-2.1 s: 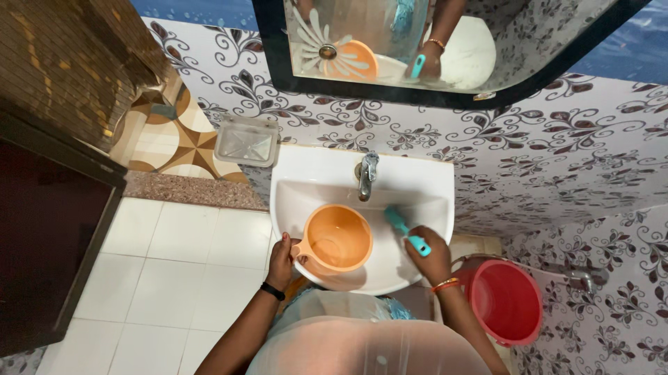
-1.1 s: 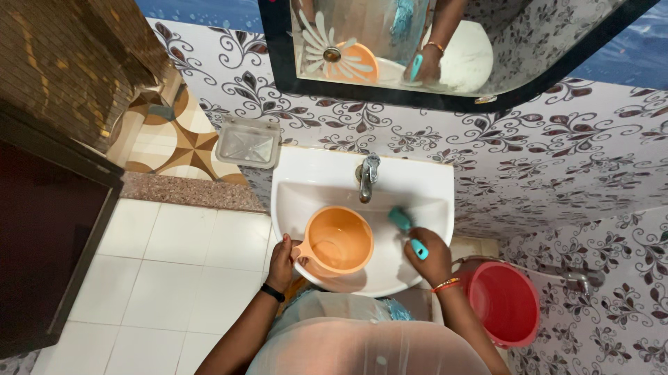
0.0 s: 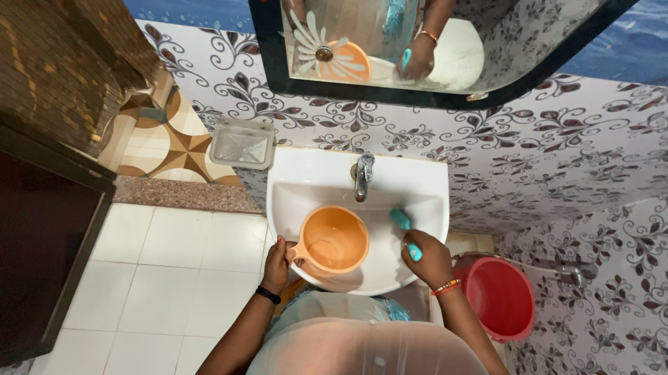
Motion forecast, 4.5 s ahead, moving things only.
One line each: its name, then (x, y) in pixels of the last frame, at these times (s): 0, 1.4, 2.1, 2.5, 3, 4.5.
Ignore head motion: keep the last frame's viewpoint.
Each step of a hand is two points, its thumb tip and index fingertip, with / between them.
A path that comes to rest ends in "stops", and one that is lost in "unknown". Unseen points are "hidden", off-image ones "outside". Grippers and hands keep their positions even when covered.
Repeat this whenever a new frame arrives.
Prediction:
turquoise scrub brush: (407, 235) (384, 255) (375, 263) (377, 267) (376, 266) (385, 269)
left hand: (278, 236)/(304, 255) (279, 235)/(302, 256) (277, 237)/(302, 257) (277, 239)/(302, 258) (274, 237)/(291, 264) (276, 235)/(284, 264)
right hand: (406, 247)/(407, 238) (386, 258)/(386, 255) (371, 273)/(376, 261) (373, 268)/(377, 266) (372, 268)/(375, 263) (384, 273)/(388, 267)

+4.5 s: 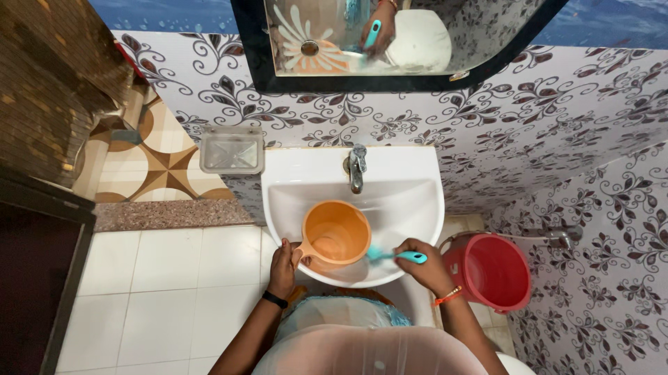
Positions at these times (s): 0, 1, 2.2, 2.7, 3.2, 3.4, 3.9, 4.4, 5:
orange plastic mug: (336, 233) (336, 234) (339, 229) (350, 228) stops
turquoise scrub brush: (395, 255) (412, 232) (421, 210) (403, 190) (415, 181) (398, 184) (408, 183) (433, 179) (445, 183)
left hand: (282, 237)/(295, 265) (285, 238)/(309, 255) (292, 235)/(313, 243) (307, 237)/(324, 252) stops
right hand: (395, 259)/(397, 253) (419, 231)/(419, 227) (429, 224)/(433, 215) (410, 210)/(416, 203) (416, 198)/(423, 190) (402, 204)/(407, 187) (406, 200)/(412, 185) (427, 195)/(435, 181) (440, 199)/(450, 194)

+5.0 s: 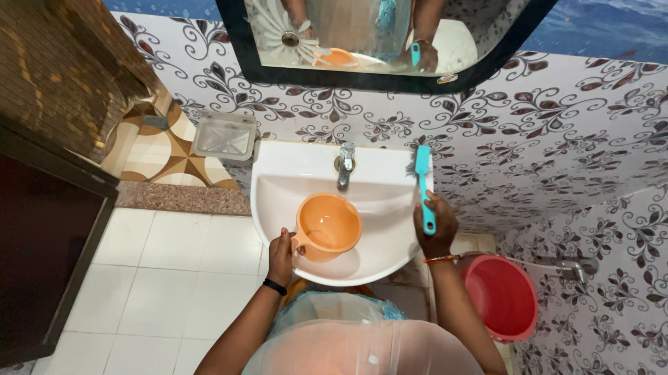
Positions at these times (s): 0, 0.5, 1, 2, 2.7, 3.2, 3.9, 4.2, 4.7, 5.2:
turquoise scrub brush: (424, 190) (423, 192) (390, 208) (374, 201) (387, 216) (427, 225) (418, 223) (396, 227) (395, 224) (372, 247)
right hand: (417, 205)/(428, 201) (418, 206)/(426, 194) (388, 227)/(395, 222) (374, 218)/(379, 202) (386, 236)/(393, 234) (421, 243)/(429, 239) (410, 242)/(418, 242) (394, 248)/(401, 245) (396, 244)/(403, 241) (386, 243)/(386, 242)

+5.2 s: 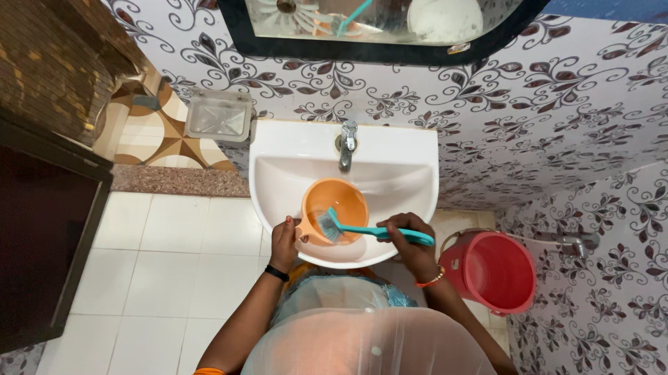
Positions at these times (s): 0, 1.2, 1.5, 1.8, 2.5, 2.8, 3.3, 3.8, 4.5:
turquoise scrub brush: (376, 231) (445, 198) (399, 203) (412, 195) (401, 211) (407, 212) (404, 218) (409, 222) (408, 215)
right hand: (390, 227)/(389, 226) (446, 204)/(448, 196) (405, 222)/(401, 211) (413, 216)/(409, 208) (403, 225)/(402, 215) (406, 223)/(406, 218) (402, 225)/(407, 223) (408, 229)/(412, 227) (401, 228)/(407, 224)

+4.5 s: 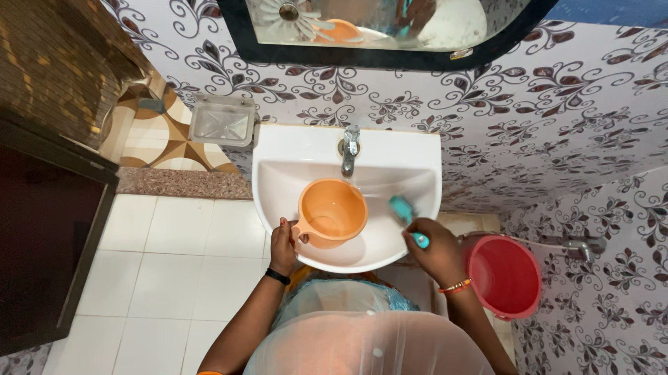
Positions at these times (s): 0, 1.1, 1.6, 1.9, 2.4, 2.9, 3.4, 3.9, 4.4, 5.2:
turquoise scrub brush: (411, 222) (383, 231) (377, 230) (391, 210) (387, 212) (384, 217) (383, 227) (380, 239) (381, 243) (402, 219)
left hand: (281, 219)/(305, 235) (274, 219)/(301, 227) (276, 218)/(302, 225) (276, 220)/(302, 227) (277, 219)/(303, 224) (275, 218)/(302, 225) (275, 219)/(300, 221) (275, 218)/(301, 220) (276, 217)/(302, 223) (277, 218)/(303, 227)
right hand: (404, 235)/(410, 231) (387, 238)/(388, 232) (379, 237)/(382, 234) (387, 230)/(390, 224) (382, 233)/(386, 231) (385, 234)/(389, 231) (386, 237)/(389, 232) (394, 241)/(393, 240) (395, 244)/(394, 243) (399, 236)/(403, 231)

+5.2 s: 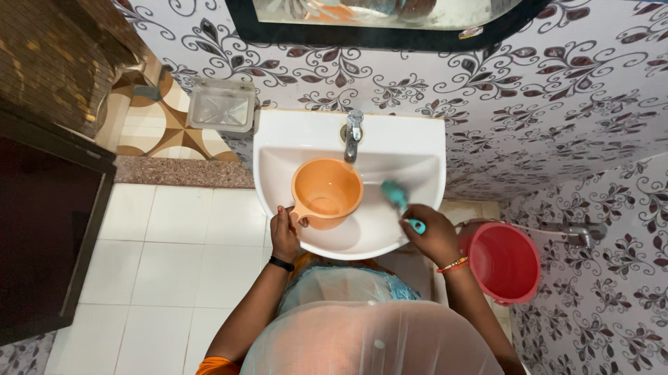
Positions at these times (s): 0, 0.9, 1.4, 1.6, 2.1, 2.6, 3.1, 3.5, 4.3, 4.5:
orange plastic mug: (327, 191) (327, 190) (328, 192) (334, 197) (339, 205) (343, 211) (341, 209) (340, 209) (326, 213) (325, 212)
turquoise scrub brush: (404, 207) (409, 198) (400, 215) (418, 201) (391, 212) (360, 230) (366, 218) (363, 185) (321, 156) (316, 151)
left hand: (278, 207)/(304, 216) (279, 207)/(305, 210) (279, 208)/(305, 217) (285, 207)/(303, 223) (288, 205)/(302, 225) (289, 207)/(308, 229) (287, 206)/(311, 224) (284, 204)/(293, 232) stops
right hand: (401, 224)/(406, 219) (405, 221)/(409, 215) (401, 222)/(404, 219) (420, 209)/(423, 204) (404, 224)/(404, 217) (364, 245)/(366, 239) (372, 232)/(375, 226) (369, 206)/(372, 202) (319, 175)/(322, 173) (313, 172)/(315, 172)

